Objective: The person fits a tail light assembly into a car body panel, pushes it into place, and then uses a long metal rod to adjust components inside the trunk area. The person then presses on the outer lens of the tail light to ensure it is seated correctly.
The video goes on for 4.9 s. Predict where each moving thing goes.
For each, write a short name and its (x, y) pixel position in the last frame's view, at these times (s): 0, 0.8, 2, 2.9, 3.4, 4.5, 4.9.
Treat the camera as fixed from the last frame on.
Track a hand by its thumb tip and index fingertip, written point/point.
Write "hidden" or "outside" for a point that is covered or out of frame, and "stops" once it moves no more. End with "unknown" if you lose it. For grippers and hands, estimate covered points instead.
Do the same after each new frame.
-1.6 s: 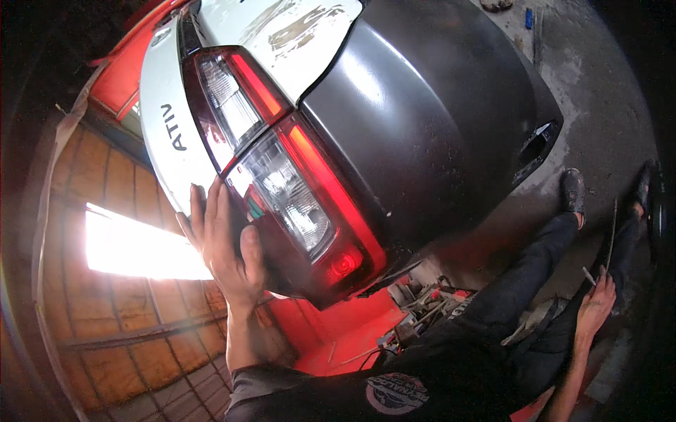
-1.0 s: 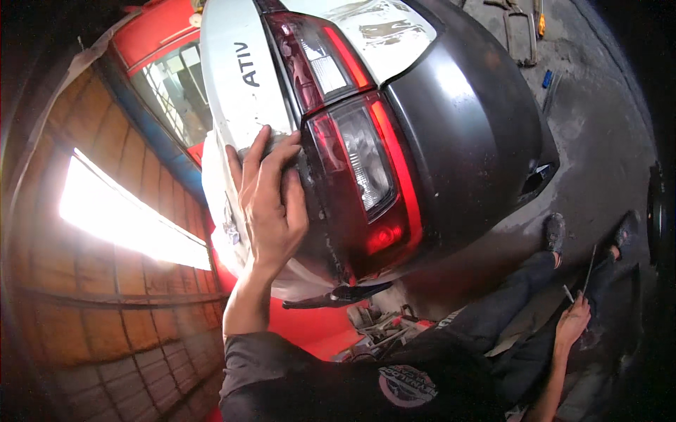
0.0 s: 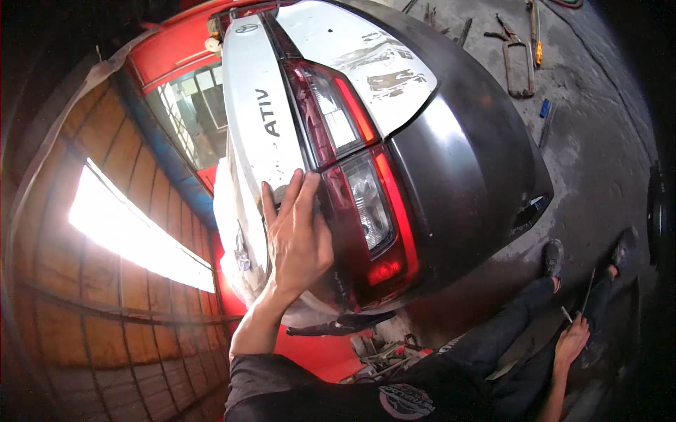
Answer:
metal T-handle socket wrench: (586, 300) (587, 298) (598, 291) (608, 287) (605, 293) (614, 298) (609, 307)
left hand: (312, 218)/(315, 175) (298, 216)/(304, 183) (321, 224)/(323, 198) (327, 228)/(329, 205) (325, 225)/(326, 199) (316, 221)/(319, 182) (316, 219)/(319, 178)
right hand: (572, 329)/(582, 312) (574, 327)/(582, 312) (589, 319)/(596, 304) (603, 315)/(608, 299) (597, 320)/(603, 304) (607, 326)/(609, 314) (599, 334)/(602, 321)

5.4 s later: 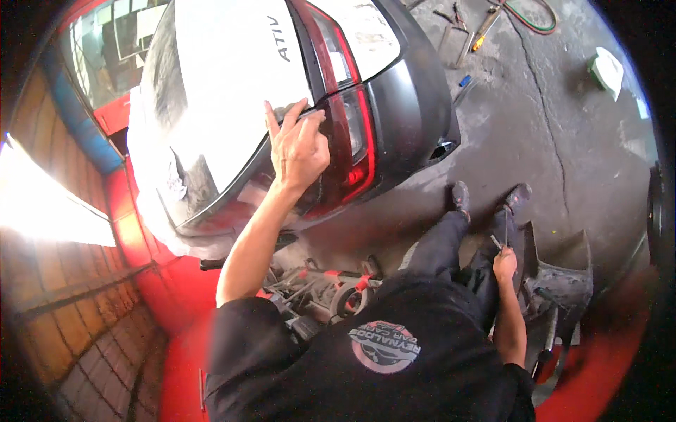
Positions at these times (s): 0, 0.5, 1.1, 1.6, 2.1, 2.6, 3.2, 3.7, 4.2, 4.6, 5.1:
metal T-handle socket wrench: (506, 235) (524, 244) (563, 230) (564, 190) (582, 187) (574, 207) (538, 182) (527, 191) (529, 189) (532, 188) (540, 188)
left hand: (312, 133)/(321, 115) (299, 117)/(295, 92) (396, 113)/(355, 71) (395, 132)/(357, 89) (386, 144)/(346, 104) (341, 130)/(323, 95) (325, 133)/(310, 102) (357, 106)/(360, 91) (349, 103)/(354, 82) (351, 115)/(352, 90) (420, 130)/(407, 96)
right hand: (502, 253)/(503, 246) (521, 260)/(524, 258) (559, 244)/(562, 247) (569, 209)/(569, 207) (587, 204)/(588, 208) (571, 221)/(574, 222) (536, 206)/(538, 193) (525, 218)/(528, 203) (527, 213)/(529, 200) (531, 210)/(532, 199) (542, 213)/(543, 202)

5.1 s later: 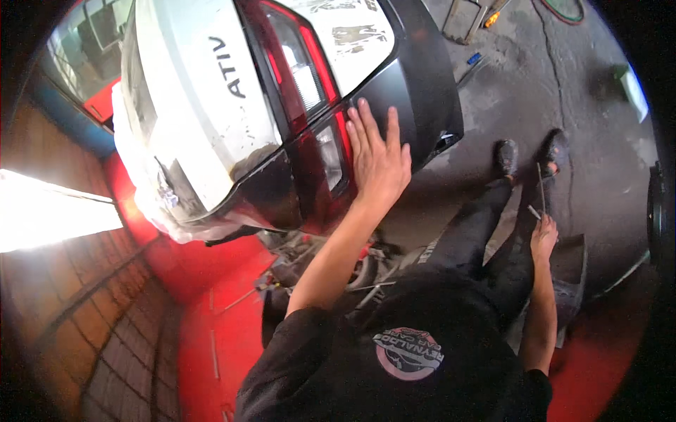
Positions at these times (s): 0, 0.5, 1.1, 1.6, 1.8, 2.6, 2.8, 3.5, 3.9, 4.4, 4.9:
metal T-handle socket wrench: (542, 196) (576, 244) (592, 219) (604, 189) (603, 192) (575, 233) (577, 224) (613, 130) (620, 148) (634, 116) hidden
left hand: (408, 148)/(394, 110) (416, 138)/(397, 106) (454, 148)/(447, 124) (460, 240)/(460, 235) (435, 216)/(421, 189) (369, 185)/(327, 154) (368, 206)/(333, 180) (323, 165)/(300, 144) (321, 163)/(309, 145) (357, 152)/(314, 137) (470, 16)/(455, 9)
right hand: (540, 223)/(543, 213) (572, 265)/(574, 269) (597, 241)/(598, 237) (611, 211)/(609, 206) (609, 211)/(608, 206) (574, 249)/(576, 247) (577, 239)/(578, 238) (621, 153)/(614, 148) (625, 170)/(621, 167) (642, 140)/(638, 134) unknown

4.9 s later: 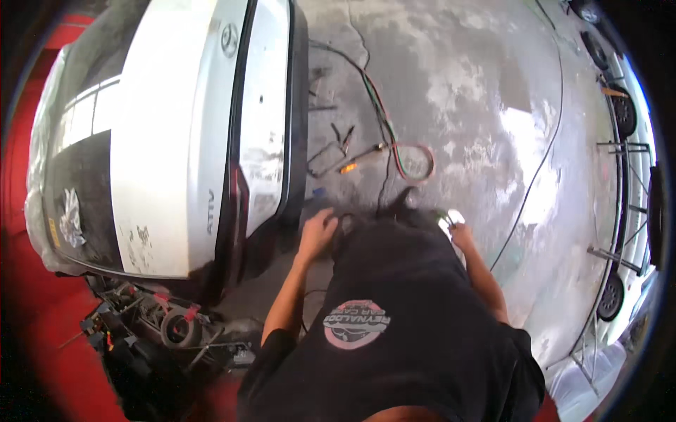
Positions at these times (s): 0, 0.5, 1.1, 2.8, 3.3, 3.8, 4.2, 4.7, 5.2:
metal T-handle socket wrench: (448, 220) (477, 170) (475, 68) outside outside outside outside outside (346, 35)
left hand: (335, 220)/(331, 209) (362, 175)/(362, 176) (347, 12)/(343, 14) outside outside outside/(355, 4) outside/(374, 2) outside outside
right hand: (450, 228)/(452, 229) (479, 178)/(478, 180) (479, 74)/(478, 78) outside outside outside outside outside (350, 26)/(346, 27)

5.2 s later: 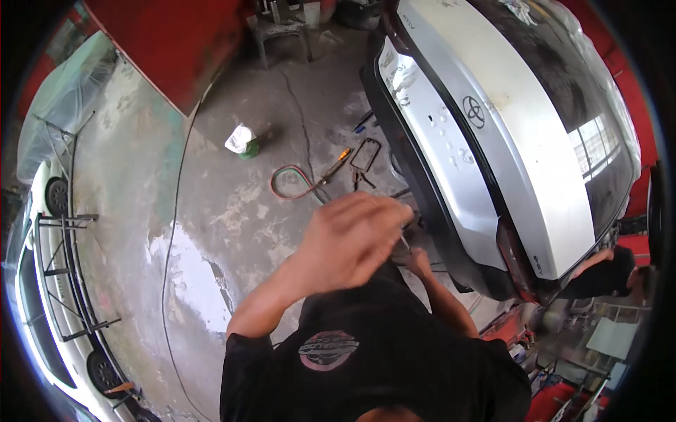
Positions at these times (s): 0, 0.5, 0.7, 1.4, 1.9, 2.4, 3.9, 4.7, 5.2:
metal T-handle socket wrench: (406, 243) (389, 197) (382, 179) (357, 122) (359, 105) (355, 111) (284, 102) (276, 112) (271, 111)
left hand: (388, 230)/(401, 200) (385, 43)/(399, 11) outside (301, 68)/(305, 67) (334, 27)/(336, 29) (350, 25)/(353, 27) (392, 21)/(411, 8) stops
right hand: (406, 253)/(409, 254) (401, 230)/(401, 228) (402, 200)/(403, 198) (364, 122)/(363, 128) (350, 105)/(349, 108) (339, 110)/(339, 114) (282, 98)/(279, 104) (275, 108)/(272, 113) (268, 104)/(264, 107)

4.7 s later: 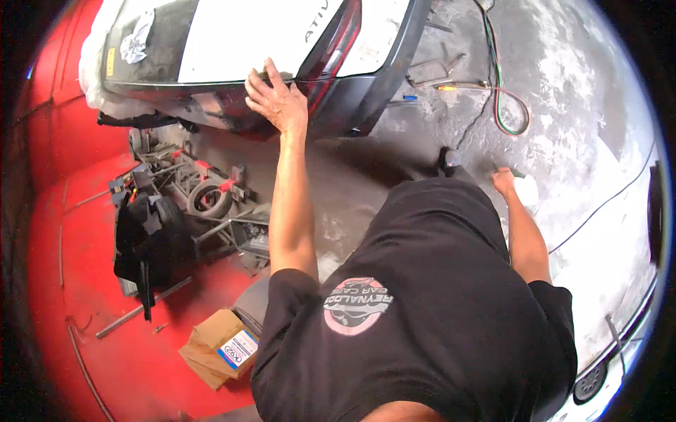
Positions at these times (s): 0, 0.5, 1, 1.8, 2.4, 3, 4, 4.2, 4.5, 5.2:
metal T-handle socket wrench: (493, 168) (492, 178) (483, 191) (482, 195) (478, 196) (480, 194) (492, 181) (497, 184) (491, 184) (478, 185)
left hand: (301, 83)/(264, 62) (301, 89)/(265, 67) (316, 87)/(266, 68) (304, 83)/(270, 65) (319, 98)/(307, 80) (310, 101)/(303, 81) (351, 100)/(322, 84) (354, 102)/(324, 85) (332, 98)/(309, 82) (319, 89)/(300, 72)
right hand: (492, 171)/(496, 173) (489, 187)/(492, 192) (479, 199)/(484, 203) (475, 206)/(483, 208) (475, 207)/(479, 205) (478, 200)/(481, 202) (491, 192)/(495, 198) (494, 190)/(497, 193) (489, 197)/(492, 199) (475, 197)/(479, 198)

